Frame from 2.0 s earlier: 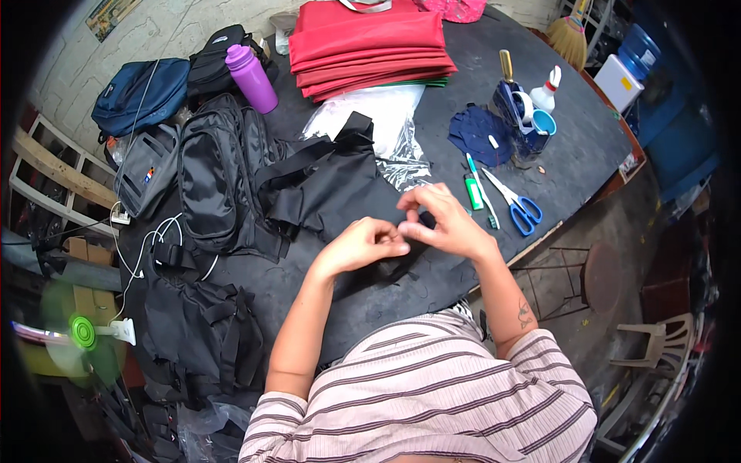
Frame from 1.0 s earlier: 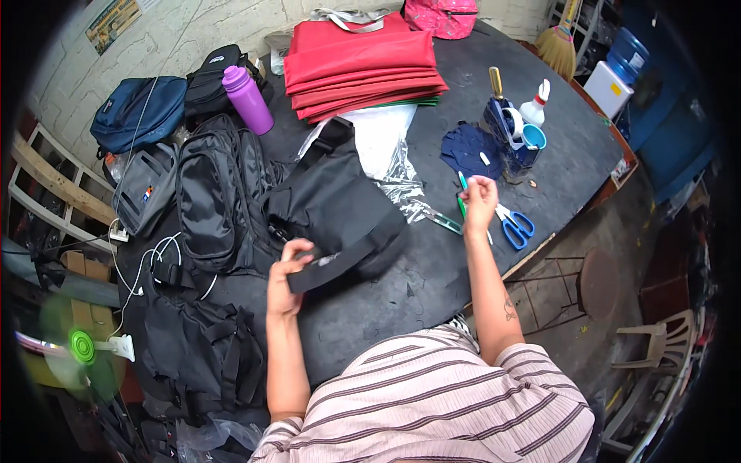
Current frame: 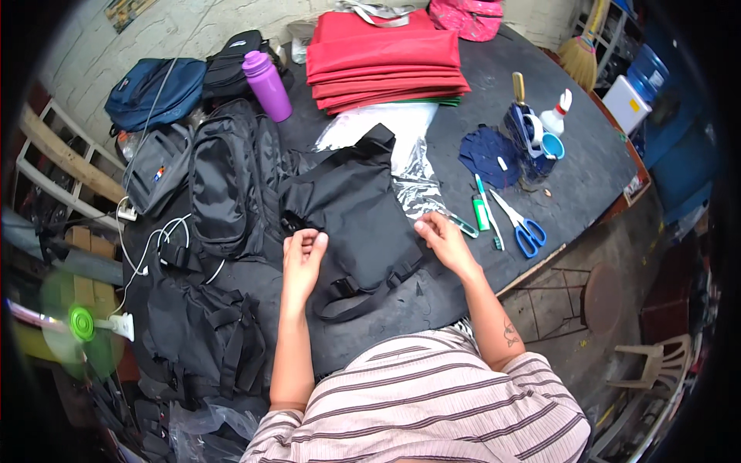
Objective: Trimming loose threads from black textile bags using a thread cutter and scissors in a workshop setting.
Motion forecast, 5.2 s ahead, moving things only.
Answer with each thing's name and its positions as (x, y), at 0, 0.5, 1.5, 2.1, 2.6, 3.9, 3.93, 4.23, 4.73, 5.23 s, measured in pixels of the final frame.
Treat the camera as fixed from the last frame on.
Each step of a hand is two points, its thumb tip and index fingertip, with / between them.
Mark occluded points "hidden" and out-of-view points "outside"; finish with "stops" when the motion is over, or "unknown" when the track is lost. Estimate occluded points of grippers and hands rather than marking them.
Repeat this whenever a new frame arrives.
black bag with buckled straps: (353, 220) (321, 234) (194, 318) stops
black bag with side flaps: (227, 179) (227, 179) (227, 179) (287, 143) (363, 216) (367, 214) (367, 214) (366, 218) (364, 225) (361, 225)
green thread cutter: (462, 225) (462, 225) (457, 221) (459, 222) (460, 211) (450, 207) (451, 208) (457, 215) (460, 219) (452, 227)
left hand: (330, 247)/(320, 242) (305, 260)/(261, 228) (261, 174)/(241, 154) (300, 195)/(311, 173) (410, 251)/(417, 232) (412, 250)/(411, 243) (406, 247)/(407, 244) (417, 237)/(423, 225) (408, 229)/(409, 224) (410, 228)/(411, 225)
right hand: (412, 231)/(419, 226) (390, 262)/(389, 246) (461, 228)/(467, 214) (468, 224)/(469, 222) (457, 213)/(458, 209) (436, 208)/(434, 208) (436, 209)/(434, 209) (437, 219)/(434, 217) (442, 222)/(444, 229) (434, 230)/(434, 240)

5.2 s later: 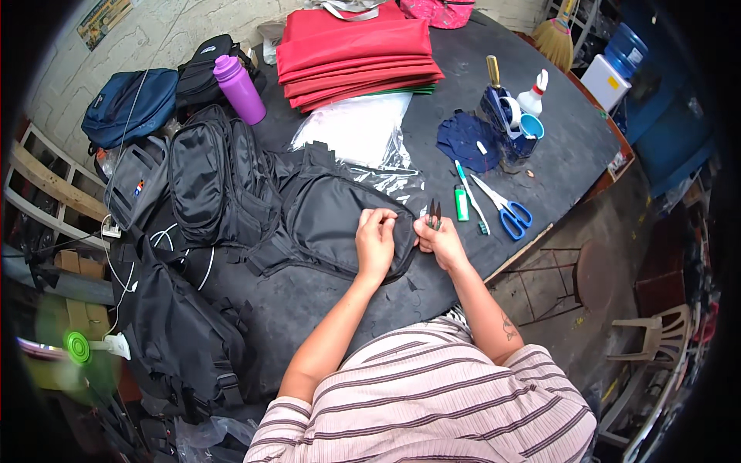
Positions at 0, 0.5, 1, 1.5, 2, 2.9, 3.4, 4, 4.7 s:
black bag with side flaps: (342, 222) (340, 225) (339, 223) (345, 232) (371, 186) (401, 170) stops
green thread cutter: (434, 216) (429, 223) (427, 216) (425, 208) (435, 188) (442, 185) (420, 189) (408, 201) (401, 208)
left hand: (391, 221)/(392, 217) (403, 233)/(402, 231) (404, 232)/(403, 230) (339, 189)/(339, 178) (356, 192)/(357, 188) (394, 219)/(384, 198) (370, 206)/(372, 214) (374, 202)/(380, 211) (367, 205)/(377, 215)
right hand: (416, 221)/(417, 231) (424, 236)/(435, 219) (426, 235)/(429, 228) (397, 233)/(394, 216) (421, 208)/(418, 184) (417, 193)/(423, 177) (417, 196)/(430, 169) (407, 210)/(412, 197) (404, 216)/(409, 204)

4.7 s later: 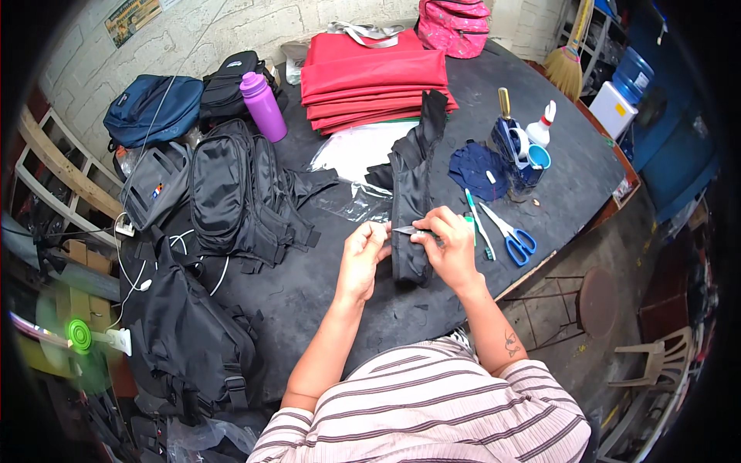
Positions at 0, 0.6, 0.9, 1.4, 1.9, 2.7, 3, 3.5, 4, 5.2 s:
black bag with side flaps: (411, 197) (408, 196) (411, 198) (410, 200) (408, 201) (408, 190) (395, 189) (395, 192) (384, 196) (376, 219)
green thread cutter: (413, 230) (436, 231) (442, 231) (442, 235) (440, 235) (483, 188) (450, 195) (460, 199) hidden (468, 214)
left hand: (382, 226)/(391, 235) (402, 211)/(381, 200) (380, 192)/(387, 194) (362, 187)/(368, 191) (364, 210)/(373, 202) (413, 243)/(394, 221) (383, 198)/(375, 205) (374, 199)/(370, 202) (361, 207)/(357, 202) (313, 235)/(314, 229)
right hand: (416, 238)/(421, 226) (412, 236)/(422, 211) (416, 236)/(424, 217) (414, 239)/(425, 222) (413, 238)/(422, 221) (508, 160)/(450, 151) (417, 205)/(415, 179) (427, 206)/(429, 175) (446, 252)/(445, 219) (455, 215)/(463, 219)

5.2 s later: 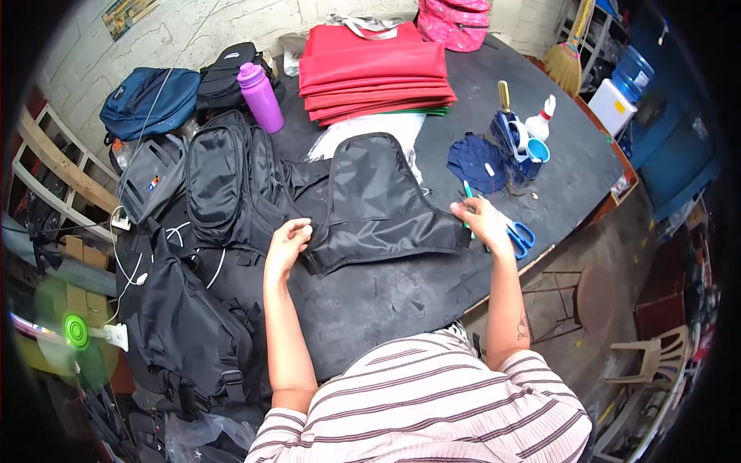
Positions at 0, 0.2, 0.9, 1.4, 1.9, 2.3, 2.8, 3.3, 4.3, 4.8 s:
black bag with side flaps: (373, 211) (371, 212) (368, 205) (361, 202) (358, 207) (362, 208) (362, 207) (361, 210) stops
green thread cutter: (465, 206) (469, 211) (452, 238) stops
blue-handled scissors: (514, 230) (514, 230) (506, 222) (488, 239) (449, 281) (452, 284) (452, 284) (467, 264) (459, 280) (472, 282)
left hand: (309, 227)/(310, 221) (312, 236)/(312, 229) (412, 263)/(426, 264) (412, 246)/(416, 247) (415, 253)/(407, 238) (414, 257)/(408, 244) (416, 256)/(407, 242) (414, 266)/(420, 267) (418, 291)/(421, 293) (412, 299)/(410, 304)
right hand: (452, 207)/(461, 212) (457, 223)/(465, 231) (516, 235)/(515, 222) (485, 272)/(483, 252) (437, 308)/(431, 309) (430, 311)/(430, 314) (426, 312)/(435, 319) (458, 288)/(454, 300) (463, 304)/(484, 299) (478, 305)/(496, 298)

